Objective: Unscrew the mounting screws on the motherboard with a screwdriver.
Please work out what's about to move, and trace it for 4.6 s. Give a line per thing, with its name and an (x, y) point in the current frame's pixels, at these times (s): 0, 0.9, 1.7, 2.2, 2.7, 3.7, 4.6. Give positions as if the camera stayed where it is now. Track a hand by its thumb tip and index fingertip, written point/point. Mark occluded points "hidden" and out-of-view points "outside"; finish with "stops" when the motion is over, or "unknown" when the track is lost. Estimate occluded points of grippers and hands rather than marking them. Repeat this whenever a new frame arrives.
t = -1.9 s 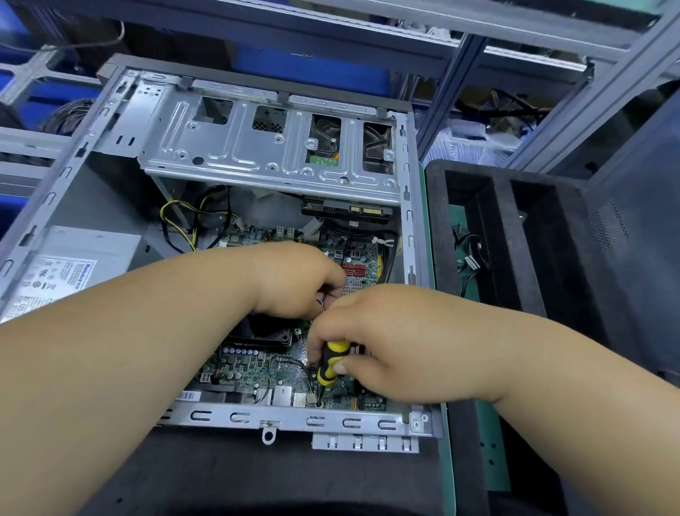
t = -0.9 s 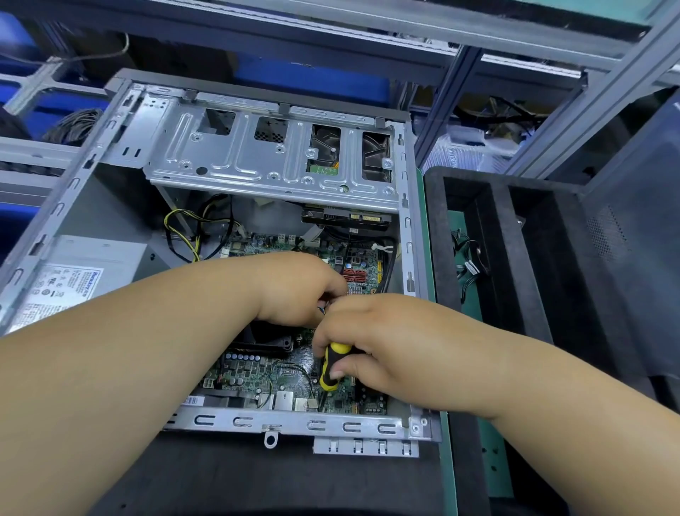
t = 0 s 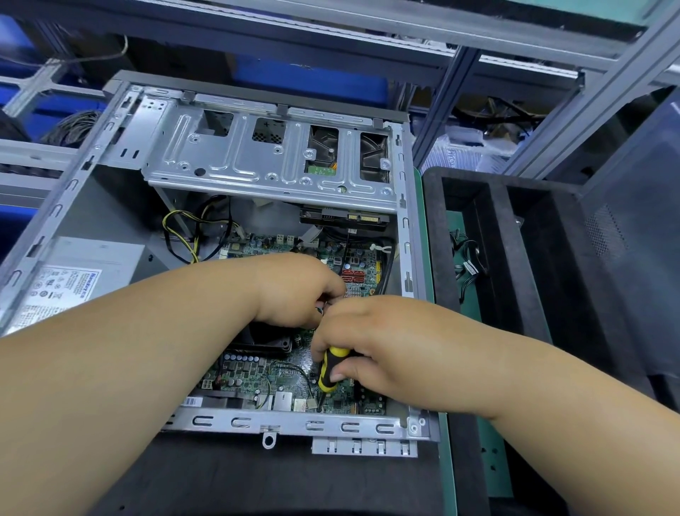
left hand: (320, 320)/(328, 312) (304, 380)/(318, 361) (334, 388)/(326, 357) (336, 386)/(336, 360) (329, 381)/(336, 360) stops
right hand: (328, 370)/(312, 354) (333, 382)/(318, 355) (327, 364)/(324, 341) (327, 373)/(323, 336) (340, 365)/(314, 351) stops

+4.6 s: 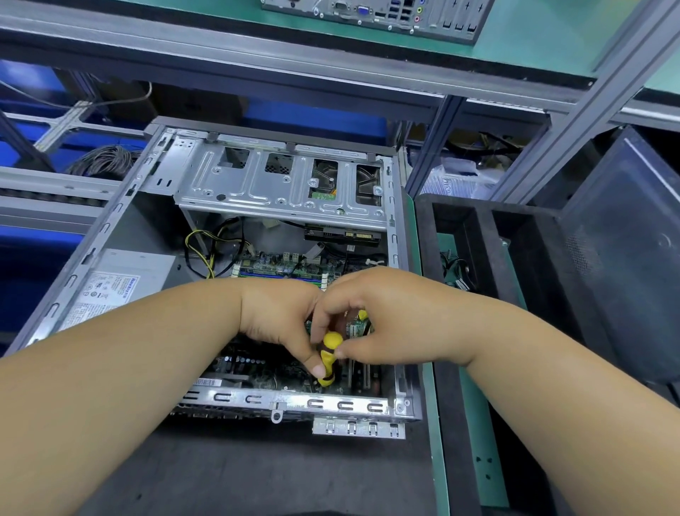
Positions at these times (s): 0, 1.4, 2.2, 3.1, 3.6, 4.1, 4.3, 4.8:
yellow and black screwdriver: (328, 361) (329, 359) (329, 359) (330, 352) (332, 354) (331, 351) (334, 346) (364, 267)
left hand: (328, 373)/(333, 355) (333, 374)/(337, 353) (324, 369)/(332, 352) (331, 366)/(338, 344) (323, 368)/(332, 352) (321, 369)/(334, 339) (319, 364)/(329, 336) (321, 356)/(345, 322)
right hand: (336, 349)/(316, 339) (325, 343)/(319, 332) (330, 351)/(317, 337) (342, 340)/(319, 330) (354, 338)/(314, 351) (331, 351)/(316, 337) (334, 347)/(317, 331) (367, 261)/(361, 246)

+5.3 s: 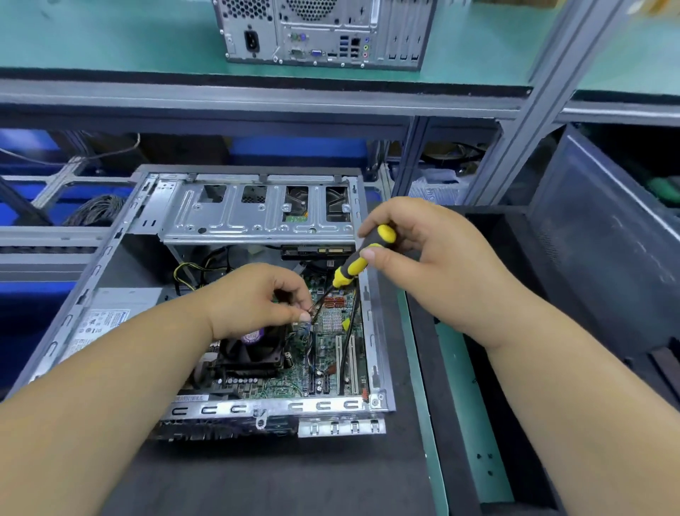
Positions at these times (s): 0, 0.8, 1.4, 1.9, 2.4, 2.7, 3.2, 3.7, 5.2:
yellow and black screwdriver: (358, 262) (549, 242) (443, 229) (354, 256) (324, 323) (328, 351) (321, 363) (323, 366) (347, 372)
black internal cable: (348, 335) (348, 335) (348, 335) (346, 329) (301, 354) (300, 352) (296, 348) (297, 350) hidden
left hand: (312, 319)/(311, 313) (501, 342)/(529, 336) (349, 281)/(352, 291) (330, 368)/(356, 351) (311, 333)/(304, 336) (314, 339)/(306, 332) (313, 330)/(316, 325) (314, 327)/(318, 326) (337, 393)/(337, 371)
right hand: (364, 249)/(360, 236) (573, 232)/(574, 227) (456, 219)/(461, 212) (351, 246)/(354, 235) (311, 317)/(313, 304) (317, 351)/(310, 340) (312, 368)/(298, 355) (312, 370)/(298, 357) (334, 380)/(329, 364)

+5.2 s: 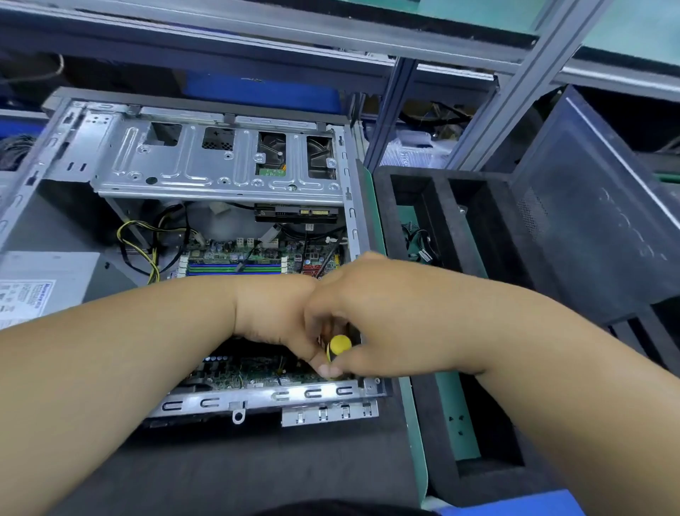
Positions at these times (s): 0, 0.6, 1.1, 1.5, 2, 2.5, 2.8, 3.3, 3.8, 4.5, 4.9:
left hand: (325, 374)/(325, 351) (332, 373)/(338, 361) (334, 380)/(341, 359) (342, 374)/(348, 357) (327, 368)/(327, 351) (331, 376)/(338, 359) (334, 372)/(339, 353) (332, 370)/(336, 348) (336, 376)/(341, 358) (330, 371)/(342, 351) (341, 373)/(347, 354)
right hand: (325, 364)/(319, 346) (327, 344)/(315, 341) (324, 349)/(315, 338) (331, 348)/(317, 334) (326, 342)/(305, 338) (320, 348)/(311, 339) (335, 345)/(309, 341) (336, 339)/(309, 334) (335, 345)/(315, 338) (330, 343)/(311, 332) (328, 349)/(324, 329)

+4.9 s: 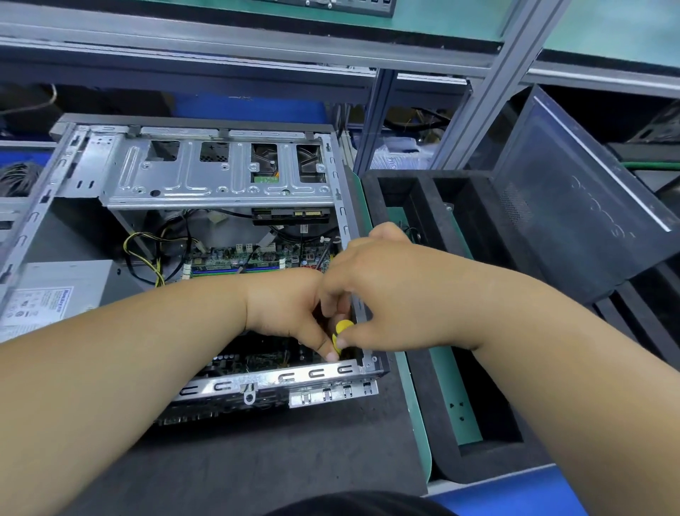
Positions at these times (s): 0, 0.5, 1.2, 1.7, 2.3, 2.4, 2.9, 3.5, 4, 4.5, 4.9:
yellow and black screwdriver: (341, 338) (341, 342) (341, 344) (343, 341) (338, 331) (336, 334) (337, 335) (332, 328) (324, 330) (320, 325) (322, 323)
left hand: (342, 357)/(346, 339) (335, 359)/(338, 347) (335, 360)/(337, 341) (336, 357)/(333, 341) (343, 356)/(339, 336) (337, 361)/(343, 340) (333, 355)/(341, 341) (335, 357)/(336, 335) (305, 310)/(319, 304) (304, 301)/(317, 302) (304, 303)/(308, 303)
right hand: (328, 331)/(324, 314) (340, 328)/(320, 326) (344, 331)/(320, 335) (334, 329)/(316, 325) (321, 325)/(324, 306) (328, 328)/(321, 312) (320, 336)/(316, 314) (315, 334)/(327, 313) (316, 327)/(321, 316) (310, 322)/(319, 312) (309, 325)/(312, 312)

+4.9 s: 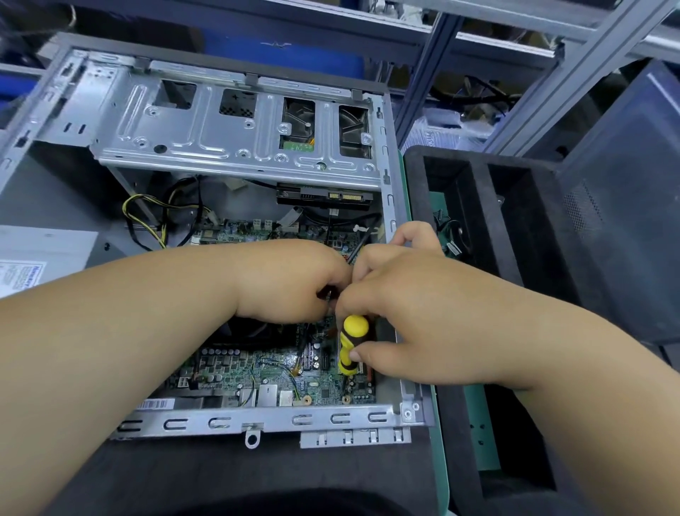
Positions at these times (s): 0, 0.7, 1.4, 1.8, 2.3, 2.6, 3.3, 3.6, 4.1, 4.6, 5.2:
yellow and black screwdriver: (352, 347) (394, 231) (669, 169) (673, 226) (567, 193) (460, 150) (260, 175) (242, 184) (172, 181) (180, 198) (177, 200)
black internal cable: (305, 340) (314, 311) (314, 311) (314, 311) (314, 311) (314, 311) (314, 311) (314, 311) (314, 311) hidden hidden
left hand: (328, 307)/(335, 312) (326, 314)/(342, 300) (443, 231)/(465, 248) (573, 343)/(582, 310) (329, 246)/(366, 235) (164, 219)/(189, 203) (158, 247)/(205, 227) (145, 231)/(127, 230) (151, 233)/(170, 224) (160, 237)/(155, 240) (165, 246)/(164, 243)
right hand: (336, 350)/(340, 330) (402, 221)/(404, 211) outside outside (615, 198)/(577, 179) (501, 124)/(473, 129) (264, 170)/(263, 168) (244, 188)/(247, 181) (162, 183)/(177, 166) (174, 205)/(193, 181) (176, 208)/(191, 186)

